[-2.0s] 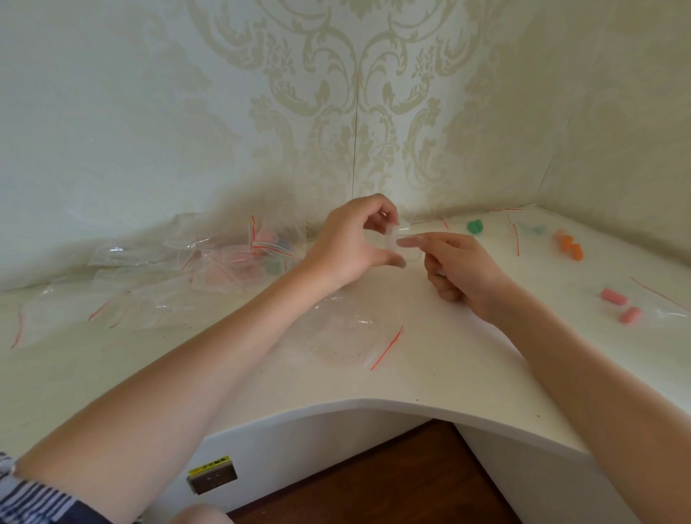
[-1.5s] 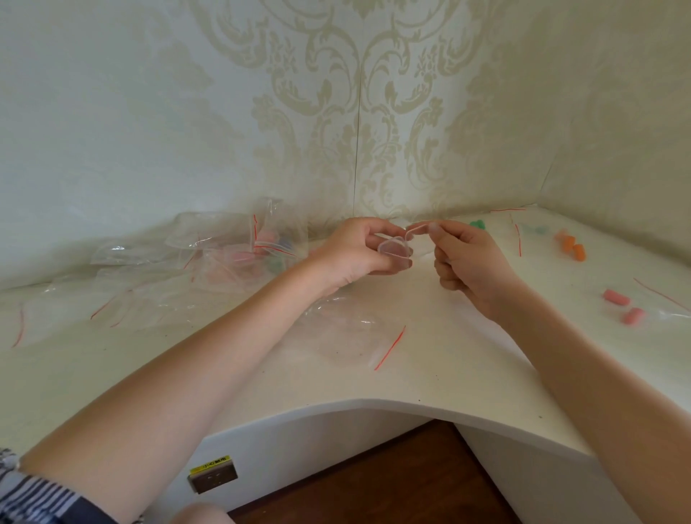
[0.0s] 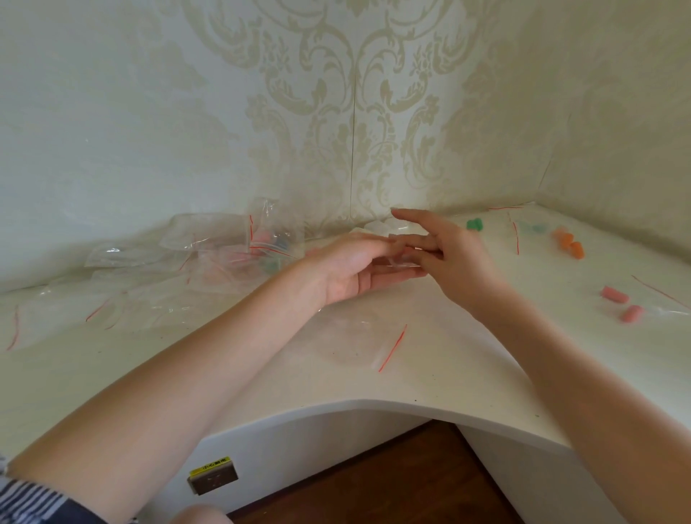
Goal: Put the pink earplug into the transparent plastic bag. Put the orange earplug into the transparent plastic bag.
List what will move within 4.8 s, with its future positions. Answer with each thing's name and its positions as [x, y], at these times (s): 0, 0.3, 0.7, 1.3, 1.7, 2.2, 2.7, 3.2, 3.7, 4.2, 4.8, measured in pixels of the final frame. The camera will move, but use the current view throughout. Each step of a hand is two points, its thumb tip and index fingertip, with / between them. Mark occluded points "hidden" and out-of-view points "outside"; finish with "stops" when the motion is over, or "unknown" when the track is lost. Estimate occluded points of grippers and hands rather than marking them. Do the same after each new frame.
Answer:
small clear plastic case: [397, 254] [394, 261] [394, 263] [392, 259] [385, 264] [388, 258] [389, 253] [340, 228] [320, 237] [313, 241] [304, 245]
pair of pink earplugs: hidden [393, 249] [393, 255] [398, 247] [402, 240] [390, 260] [388, 257] [340, 230] [321, 239] [313, 242] [304, 245]
small clear zip bag: [544, 242] [544, 242] [544, 242] [544, 242] [544, 242] [544, 242] [544, 242] [544, 242] [544, 242] [547, 242] [407, 231]
pair of orange earplugs: [573, 248] [573, 248] [573, 248] [573, 248] [573, 248] [573, 248] [573, 248] [573, 248] [573, 248] [573, 248] [498, 238]
left hand: [406, 247]/[419, 251] [395, 250]/[403, 250] [388, 259]/[405, 246] [394, 245]/[396, 248] [379, 264]/[381, 240] [391, 252]/[404, 244] [392, 236]/[396, 232] [346, 220]/[341, 210] [314, 221]/[330, 228] [315, 233]/[334, 239] [417, 236]/[419, 247]
right hand: [415, 254]/[393, 210] [414, 226]/[413, 213] [447, 218]/[428, 225] [396, 241]/[405, 232] [411, 226]/[405, 228] [392, 243]/[397, 249] [424, 210]/[403, 216] [467, 214]/[452, 215] [482, 225]/[470, 222] [523, 259]/[530, 255] [414, 237]/[414, 238]

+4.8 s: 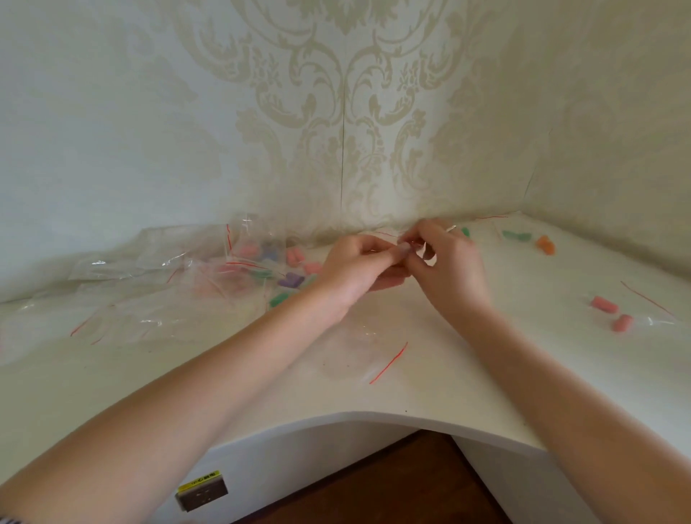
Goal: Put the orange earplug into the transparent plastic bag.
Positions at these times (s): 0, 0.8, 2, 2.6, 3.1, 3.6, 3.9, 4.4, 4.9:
small clear zip bag: [397, 243] [387, 245] [385, 242] [387, 237] [392, 245] [390, 266] [404, 247] [404, 245] [405, 252]
pair of orange earplugs: [485, 248] [395, 236] hidden hidden hidden hidden hidden [380, 238] [389, 250]
left hand: [408, 246]/[409, 257] [394, 243]/[389, 257] [379, 239]/[380, 262] [384, 236]/[383, 263] [386, 245]/[386, 268] [379, 242]/[371, 261] [405, 257]/[397, 269] [384, 243]/[386, 248] [375, 245]/[388, 256]
right hand: [404, 247]/[404, 248] [384, 266]/[399, 270] [397, 249]/[408, 268] [391, 237]/[395, 270] [397, 245]/[397, 271] [411, 262]/[395, 261] [413, 260]/[399, 236] [411, 254]/[392, 213] [397, 247]/[392, 241]

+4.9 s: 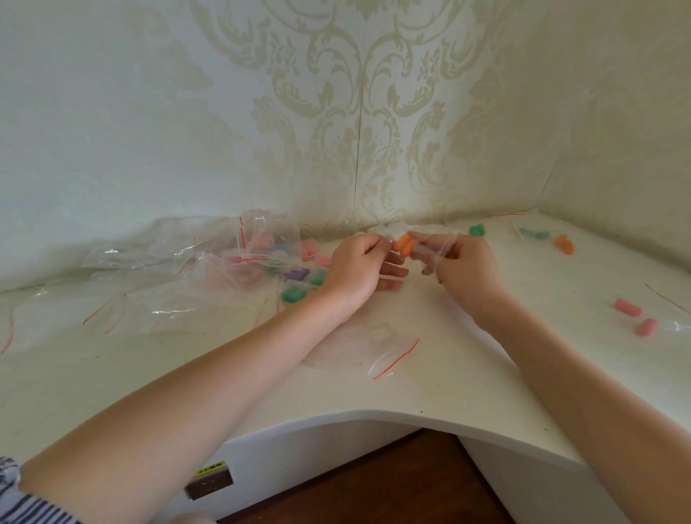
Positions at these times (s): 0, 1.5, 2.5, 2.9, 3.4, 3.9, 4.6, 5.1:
small clear zip bag: [422, 247] [411, 252] [418, 244] [403, 239] [325, 232] [269, 199] [268, 232] [268, 232]
pair of orange earplugs: [404, 245] [396, 257] [411, 250] [415, 249] [446, 250] [451, 259] hidden hidden
small clear plastic case: [363, 239] [363, 239] [363, 239] [363, 239] [363, 239] [363, 239] [391, 238] [412, 238]
left hand: [388, 240]/[402, 251] [397, 241]/[370, 235] [387, 235]/[367, 222] [369, 236]/[361, 224] [298, 208]/[312, 207] [233, 171]/[250, 167] [372, 243]/[372, 208] [413, 253]/[419, 220]
right hand: [411, 243]/[406, 237] [401, 249]/[391, 237] [408, 236]/[408, 241] [412, 232]/[415, 246] [449, 236]/[441, 232] [465, 258]/[438, 239] [462, 250]/[433, 252] [437, 227]/[425, 244]

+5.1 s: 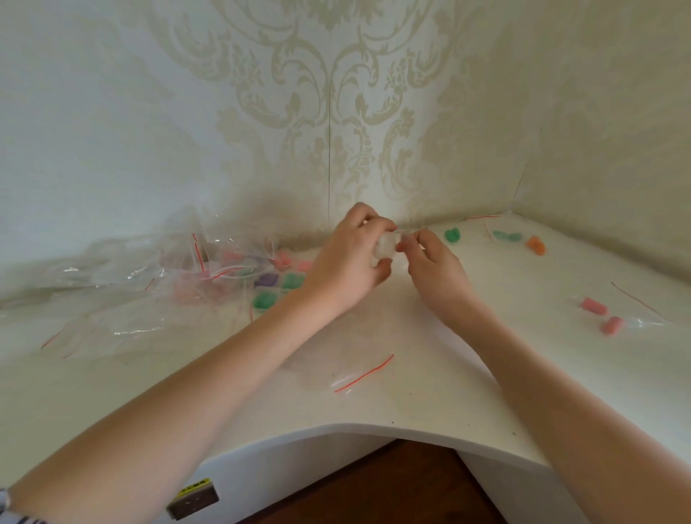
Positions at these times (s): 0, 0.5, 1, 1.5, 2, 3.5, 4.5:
pair of orange earplugs: hidden hidden hidden [412, 276] hidden [385, 276] [376, 263]
small clear plastic case: [385, 244] [383, 257] [387, 249] [395, 254] [390, 246] [382, 268] [379, 255]
left hand: [386, 260]/[391, 227] [384, 275]/[387, 244] [391, 263]/[384, 237] [393, 260]/[394, 237] [387, 251]/[388, 247] [381, 245]/[385, 252] [378, 255]/[357, 241]
right hand: [408, 233]/[398, 250] [382, 248]/[385, 267] [390, 235]/[396, 273] [409, 246]/[401, 277] [401, 253]/[395, 245] [378, 262]/[387, 271] [398, 239]/[408, 239]

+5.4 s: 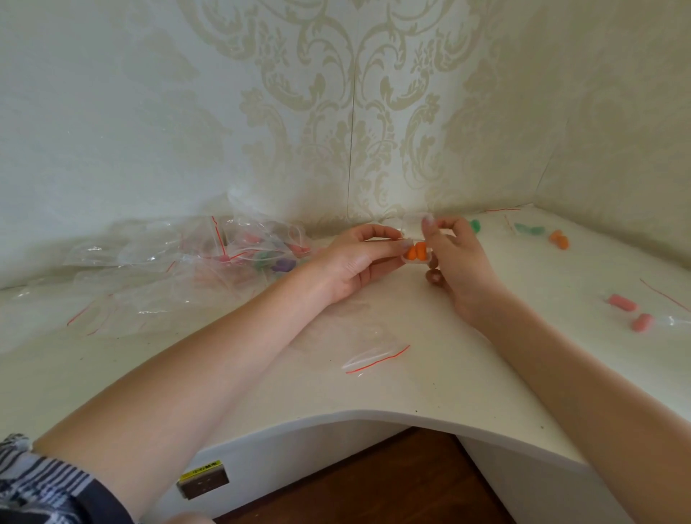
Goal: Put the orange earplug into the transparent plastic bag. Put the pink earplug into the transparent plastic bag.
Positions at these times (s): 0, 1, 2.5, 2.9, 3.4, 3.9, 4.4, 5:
pair of orange earplugs: [417, 252] hidden [331, 244] stops
small clear plastic case: [416, 250] [355, 223] [331, 244] stops
small clear zip bag: [652, 307] [652, 307] [456, 234] [413, 267] [403, 240] [413, 252] [423, 254] [427, 245]
pair of pink earplugs: [632, 312] [632, 312] [456, 255] [402, 291] [376, 264] hidden hidden [430, 254]
left hand: [408, 245]/[400, 234] [346, 220]/[364, 212] [426, 248]/[418, 220] [422, 269]/[413, 235] [388, 227]/[366, 204] [410, 226]/[403, 249] [406, 230]/[408, 249] [406, 237]/[397, 252]
right hand: [423, 213]/[424, 226] [458, 218]/[456, 208] [452, 236]/[455, 197] [424, 222]/[407, 238] [422, 245]/[419, 241] [409, 248]/[425, 254] [418, 241]/[429, 258] [437, 231]/[442, 239]

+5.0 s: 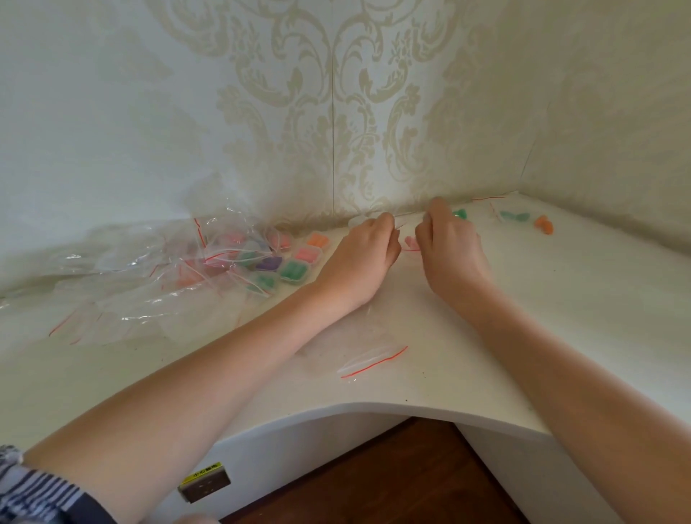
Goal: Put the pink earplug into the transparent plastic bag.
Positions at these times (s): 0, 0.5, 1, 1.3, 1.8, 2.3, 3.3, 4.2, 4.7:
small clear zip bag: [408, 236] [421, 239] [416, 218] [408, 226] [394, 227] [368, 223] [304, 177] [300, 195] [300, 195]
pair of pink earplugs: [411, 244] [404, 231] [398, 220] [392, 228] [394, 230] [408, 217] [434, 243] [464, 222] [457, 232]
small clear plastic case: hidden hidden hidden hidden hidden hidden [382, 217] [410, 237] [418, 249]
left hand: [392, 229]/[383, 245] [415, 234]/[401, 244] [377, 220]/[385, 225] [387, 227]/[379, 223] [359, 221]/[353, 216] [323, 204]/[331, 199] [306, 232]/[318, 223] [403, 240]/[407, 221] [425, 263]/[430, 237]
right hand: [422, 222]/[427, 229] [419, 240]/[408, 240] [428, 218]/[410, 222] [394, 222]/[384, 212] [392, 224]/[386, 228] [405, 217]/[402, 220] [433, 226]/[443, 222] [455, 228]/[448, 219] [448, 235]/[438, 225]

